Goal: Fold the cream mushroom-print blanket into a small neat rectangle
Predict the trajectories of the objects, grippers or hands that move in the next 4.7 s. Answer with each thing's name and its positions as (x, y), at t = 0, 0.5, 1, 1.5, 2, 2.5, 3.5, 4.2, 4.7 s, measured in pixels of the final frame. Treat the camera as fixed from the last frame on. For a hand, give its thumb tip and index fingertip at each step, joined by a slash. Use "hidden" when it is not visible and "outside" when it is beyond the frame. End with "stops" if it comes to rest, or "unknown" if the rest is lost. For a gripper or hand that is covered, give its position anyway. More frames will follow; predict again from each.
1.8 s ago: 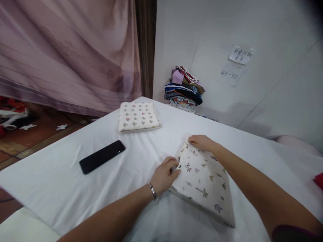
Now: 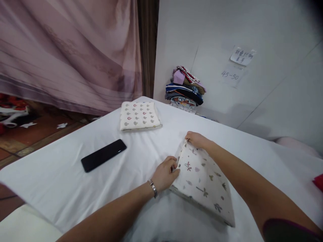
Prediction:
cream mushroom-print blanket: (203, 177) (202, 177) (202, 177) (202, 176) (200, 176) (202, 170) (202, 170) (205, 175) (205, 175)
left hand: (177, 171)/(176, 171) (178, 170)/(175, 172) (177, 170)/(175, 172) (177, 170)/(174, 172) (177, 171)/(174, 172) (176, 169)/(173, 173) (174, 167)/(173, 170) (187, 171)/(188, 164) (186, 171)/(187, 161)
right hand: (189, 140)/(187, 143) (190, 138)/(188, 140) (190, 136)/(190, 137) (188, 136)/(186, 135) (188, 136)/(187, 133) (179, 148)/(181, 141) (168, 179)/(173, 162) (163, 228)/(167, 192) (200, 214)/(203, 187)

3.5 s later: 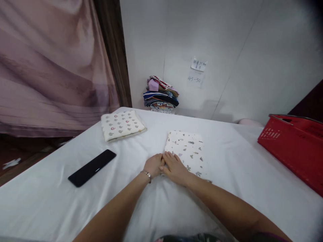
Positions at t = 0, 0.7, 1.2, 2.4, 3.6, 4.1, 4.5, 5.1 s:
left hand: (164, 158)/(164, 161) (175, 159)/(175, 153) (175, 159)/(174, 151) (163, 174)/(168, 167) (163, 168)/(171, 165) (162, 172)/(168, 166) (162, 172)/(160, 161) (163, 175)/(161, 172)
right hand: (160, 167)/(163, 154) (164, 204)/(162, 177) (190, 185)/(189, 166) (201, 182)/(195, 173) (212, 184)/(207, 176) (211, 179)/(207, 178) (176, 176)/(174, 171) (170, 168)/(166, 165)

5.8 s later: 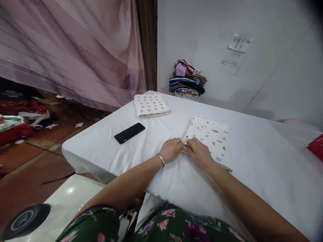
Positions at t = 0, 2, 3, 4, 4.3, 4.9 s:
left hand: (184, 148)/(183, 148) (179, 150)/(182, 148) (180, 148)/(183, 146) (182, 149)/(189, 147) stops
right hand: (189, 146)/(187, 146) (199, 118)/(197, 116) (197, 118)/(196, 118) (196, 118)/(196, 116) (191, 125)/(192, 120) unknown

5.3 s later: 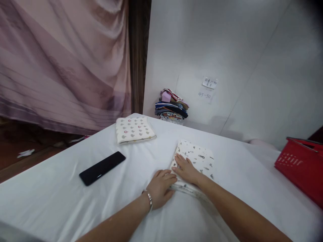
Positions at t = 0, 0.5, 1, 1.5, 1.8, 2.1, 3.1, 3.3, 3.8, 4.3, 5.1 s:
cream mushroom-print blanket: (194, 163) (194, 163) (194, 163) (194, 163) (194, 163) (194, 163) (196, 169) (203, 163) (213, 161) (213, 161) (219, 177)
left hand: (172, 192)/(179, 181) (174, 190)/(178, 180) (192, 170)/(188, 159) unknown
right hand: (174, 168)/(176, 156) (194, 174)/(196, 164) (200, 181)/(201, 171) (201, 180)/(201, 170) (201, 161)/(205, 154) (200, 159)/(204, 154) (207, 146)/(206, 146) (219, 147)/(219, 147) (225, 150)/(226, 154) (224, 153)/(225, 157) (231, 164)/(228, 158)

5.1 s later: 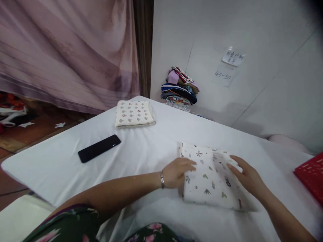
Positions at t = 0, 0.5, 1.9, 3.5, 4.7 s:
cream mushroom-print blanket: (211, 177) (209, 171) (205, 175) (207, 175) (193, 145)
left hand: (183, 175)/(195, 170) (180, 147)/(181, 149) (184, 146)/(185, 142) (191, 145)/(188, 133) (164, 153)/(175, 150)
right hand: (229, 165)/(229, 156) (182, 156)/(183, 145) (193, 148)/(187, 140) (212, 156)/(208, 149) (212, 166)/(206, 160)

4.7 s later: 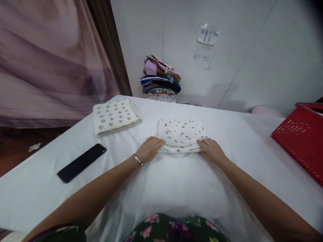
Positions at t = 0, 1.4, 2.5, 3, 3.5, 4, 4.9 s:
left hand: (155, 150)/(166, 145) (166, 145)/(166, 146) (168, 147)/(168, 149) (168, 146)/(168, 148) (167, 151)/(166, 153) (167, 152)/(167, 154) (166, 151)/(171, 149)
right hand: (203, 150)/(197, 146) (197, 147)/(195, 149) (196, 151)/(193, 148) (195, 149)/(191, 146) (196, 150)/(191, 150) (195, 152)/(189, 150) (217, 154)/(213, 149)

